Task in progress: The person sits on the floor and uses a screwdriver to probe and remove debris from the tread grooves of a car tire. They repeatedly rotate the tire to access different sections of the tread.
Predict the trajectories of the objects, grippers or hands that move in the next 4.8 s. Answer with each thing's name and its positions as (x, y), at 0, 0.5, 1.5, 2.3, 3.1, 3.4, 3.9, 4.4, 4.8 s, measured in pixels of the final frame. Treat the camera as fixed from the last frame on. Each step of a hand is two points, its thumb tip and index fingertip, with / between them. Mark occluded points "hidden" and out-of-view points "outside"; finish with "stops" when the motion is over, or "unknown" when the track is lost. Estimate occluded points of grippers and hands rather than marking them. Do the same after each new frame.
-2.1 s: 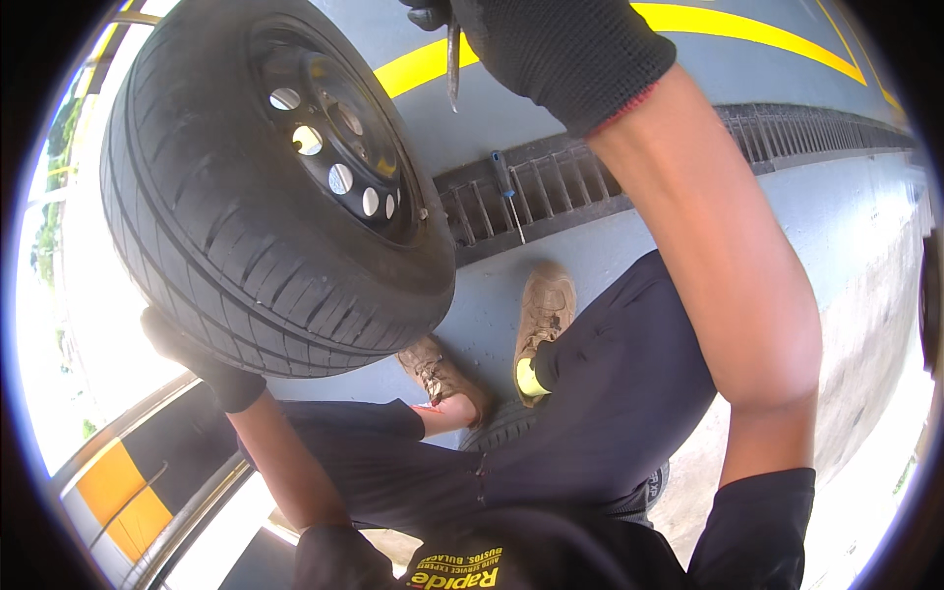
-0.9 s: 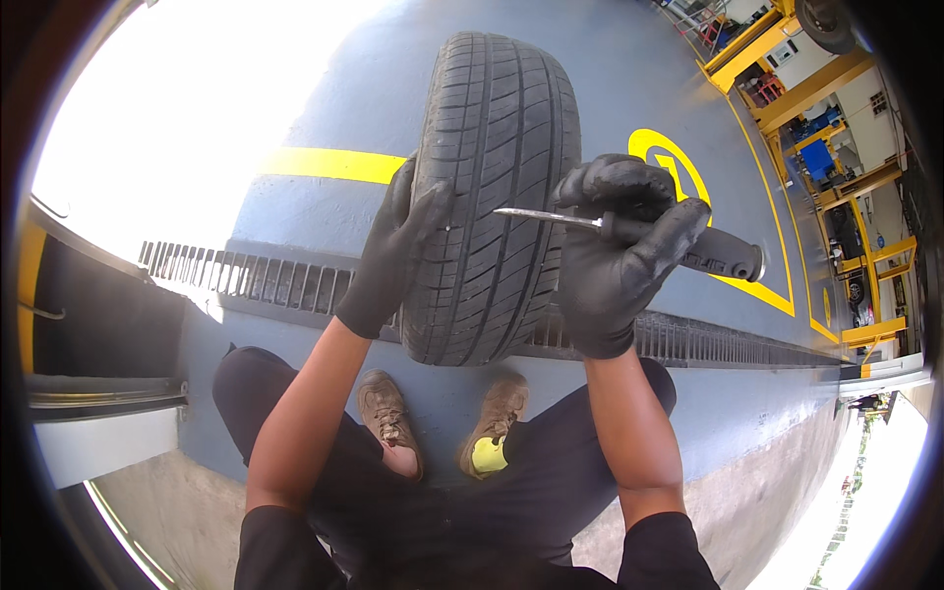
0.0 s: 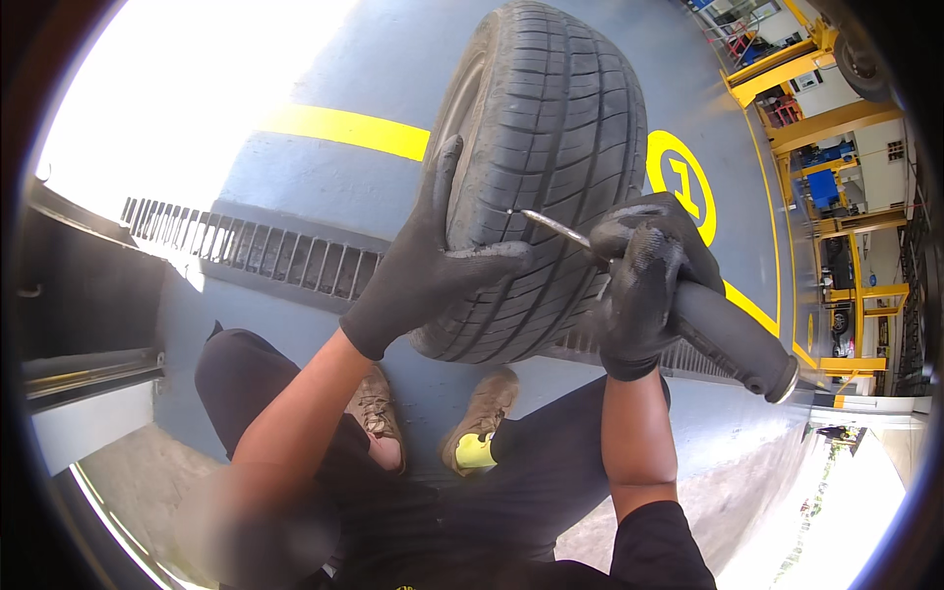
car tire on steel rim: (531, 180) (533, 180) (523, 181) (513, 193) (526, 182) stops
black-handled screwdriver: (671, 302) (693, 259) (652, 373) (666, 207) (666, 213) (703, 257) (669, 284) (635, 319) (675, 286)
left hand: (520, 251)/(458, 151) (536, 248)/(463, 156) (564, 280)/(474, 184) (559, 276)/(466, 185) (548, 266)/(466, 179) (543, 269)/(472, 183) (545, 281)/(467, 193) (546, 281)/(468, 192) (552, 287)/(468, 199)
right hand: (635, 233)/(615, 234) (625, 233)/(625, 191) (619, 293)/(625, 293) (662, 157)/(634, 195) (671, 164)/(640, 200) (704, 195)/(660, 204) (676, 230)/(636, 232) (606, 266)/(604, 259) (664, 207)/(629, 226)

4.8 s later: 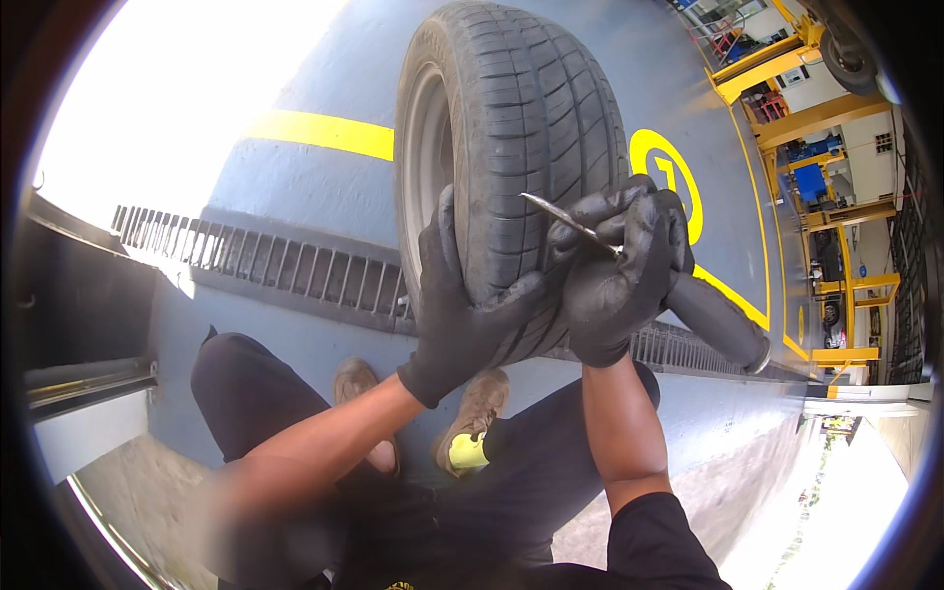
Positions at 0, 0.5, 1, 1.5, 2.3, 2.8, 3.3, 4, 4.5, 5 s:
black-handled screwdriver: (653, 277) (668, 247) (589, 299) (666, 171) (605, 315) (586, 313) (637, 272) (706, 239) (688, 255) (701, 277)
left hand: (534, 284)/(449, 201) (532, 284)/(453, 198) (533, 285)/(454, 195) (535, 289)/(450, 200) (539, 291)/(461, 202) (546, 293)/(461, 195) (539, 290)/(459, 200) (522, 284)/(458, 201) (482, 266)/(449, 181) (481, 239)/(461, 187)
right hand: (639, 201)/(606, 220) (675, 187)/(635, 198) (559, 221)/(571, 207) (654, 128)/(623, 146) (570, 247)/(579, 213) (580, 231)/(588, 209) (634, 196)/(603, 202) (715, 182)/(681, 185) (687, 191)/(650, 207) (668, 225)/(659, 245)

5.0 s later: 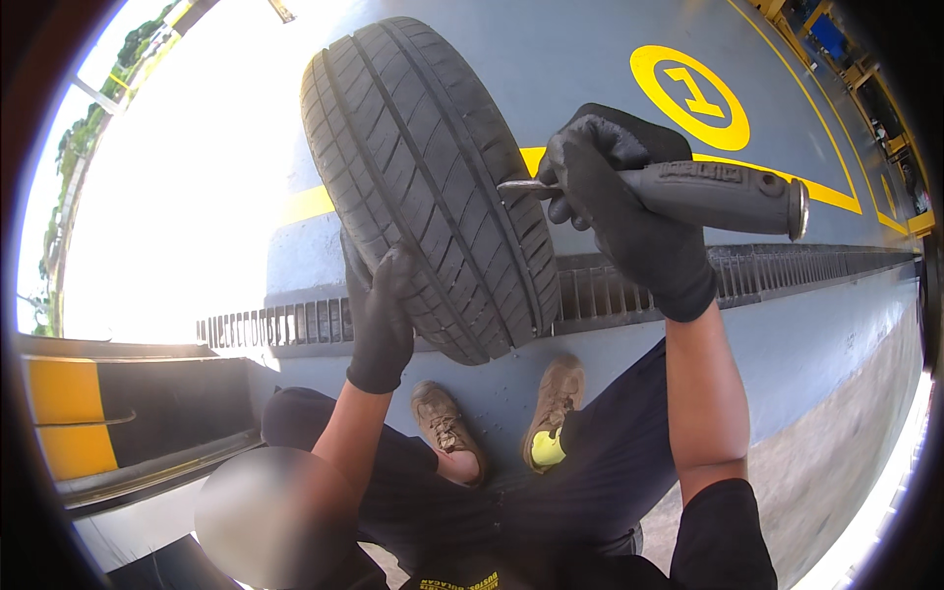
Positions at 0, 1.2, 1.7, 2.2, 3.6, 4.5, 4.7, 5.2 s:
car tire on steel rim: (434, 192) (447, 201) (441, 198) (418, 193) (456, 279) (434, 230) (419, 202) (422, 199)
black-handled screwdriver: (649, 192) (601, 134) (672, 120) (646, 147) (509, 366) (503, 373) stops
left hand: (402, 260)/(384, 217) (404, 310)/(415, 279) (402, 287)/(409, 261) (379, 272)/(361, 229) (368, 227)/(367, 182) (390, 254)/(366, 203) (381, 246)/(362, 198) (382, 251)/(368, 202)
right hand: (550, 152)/(567, 179) (540, 161)/(516, 154) (637, 83)/(598, 113) (563, 108)/(550, 134) (532, 314)/(538, 315) (536, 302)/(543, 303) (548, 290)/(555, 293) (581, 53)/(565, 57)

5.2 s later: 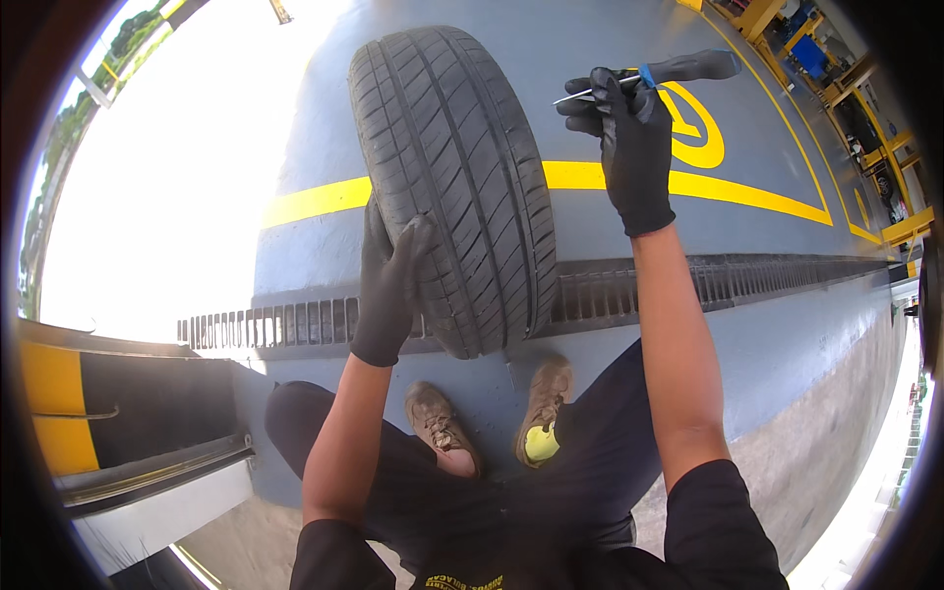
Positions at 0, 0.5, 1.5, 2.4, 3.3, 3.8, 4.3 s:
blue and black screwdriver: (649, 75) (639, 158) (649, 155) (652, 160) (651, 158) (649, 150) (658, 169)
left hand: (420, 235)/(399, 193) (416, 265)/(407, 231) (413, 284)/(399, 241) (413, 282)/(402, 241) (407, 276)/(404, 237) (411, 273)/(407, 232) (410, 272)/(413, 234)
right hand: (606, 79)/(590, 81) (616, 149)/(587, 161) (596, 149)/(579, 161) (591, 155)/(579, 164) (586, 157)/(569, 164) (605, 146)/(584, 164) (597, 158)/(582, 162)

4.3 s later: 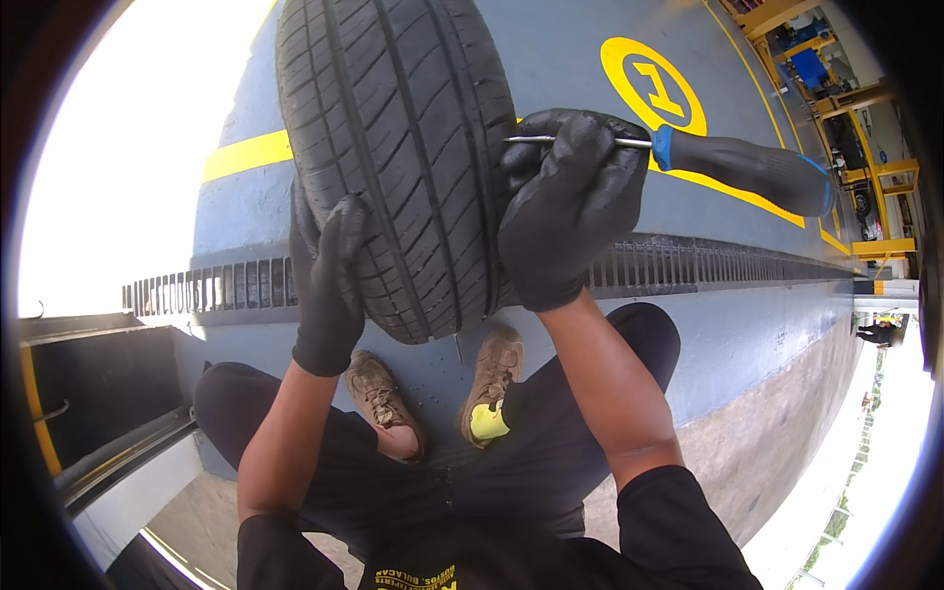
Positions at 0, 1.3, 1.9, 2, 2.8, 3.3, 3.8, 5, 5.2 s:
blue and black screwdriver: (664, 147) (619, 59) (612, 79) (616, 89) (626, 178) (594, 103) (620, 148) (573, 238) (572, 261)
left hand: (338, 242)/(343, 197) (341, 229)/(325, 186) (346, 213)/(346, 170) (353, 218)/(344, 175) (360, 221)/(332, 174) (345, 233)/(346, 201) (343, 195)/(337, 157) (354, 190)/(332, 138) (360, 194)/(334, 141)
right hand: (587, 121)/(563, 122) (565, 71)/(534, 89) (551, 88)/(515, 112) (546, 96)/(511, 114) (532, 156)/(511, 160) (504, 124)/(493, 139) (521, 147)/(497, 156) (469, 193)/(460, 177) (479, 204)/(469, 195)

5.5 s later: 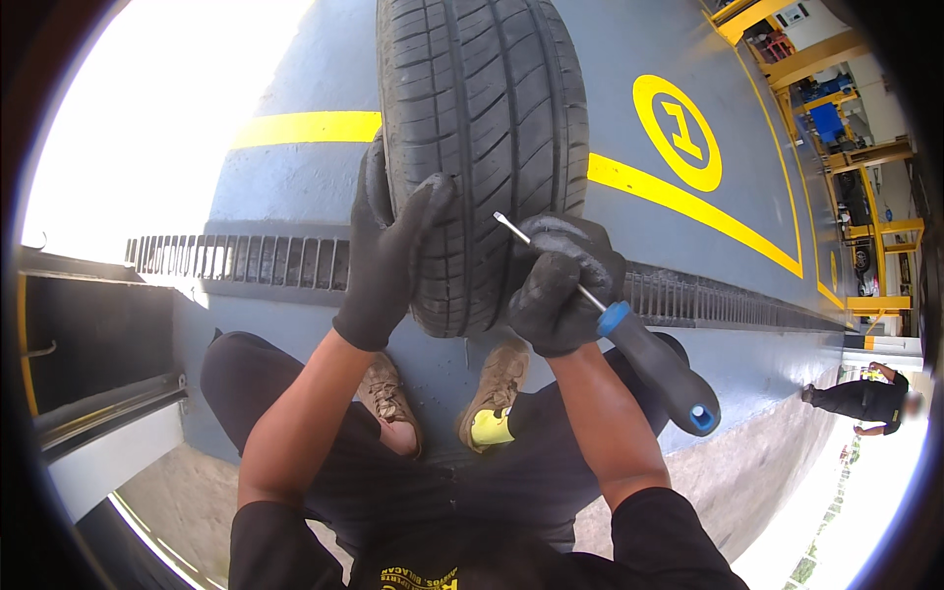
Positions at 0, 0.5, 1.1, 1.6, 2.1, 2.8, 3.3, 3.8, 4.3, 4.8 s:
blue and black screwdriver: (612, 319) (591, 340) (611, 301) (597, 338) (533, 356) (672, 178) (642, 292) (605, 341) (654, 256) (677, 254)
left hand: (445, 183)/(414, 130) (445, 181)/(413, 134) (434, 180)/(406, 139) (452, 186)/(411, 132) (450, 180)/(417, 137) (450, 186)/(420, 141) (451, 185)/(412, 139) (462, 190)/(420, 138) stops
right hand: (542, 256)/(533, 238) (512, 269)/(525, 248) (502, 271)/(505, 255) (515, 275)/(526, 240) (479, 275)/(499, 247) (611, 175)/(581, 183) (556, 237)/(548, 223) (517, 261)/(539, 250) (545, 220)/(545, 204) (603, 219)/(578, 208)

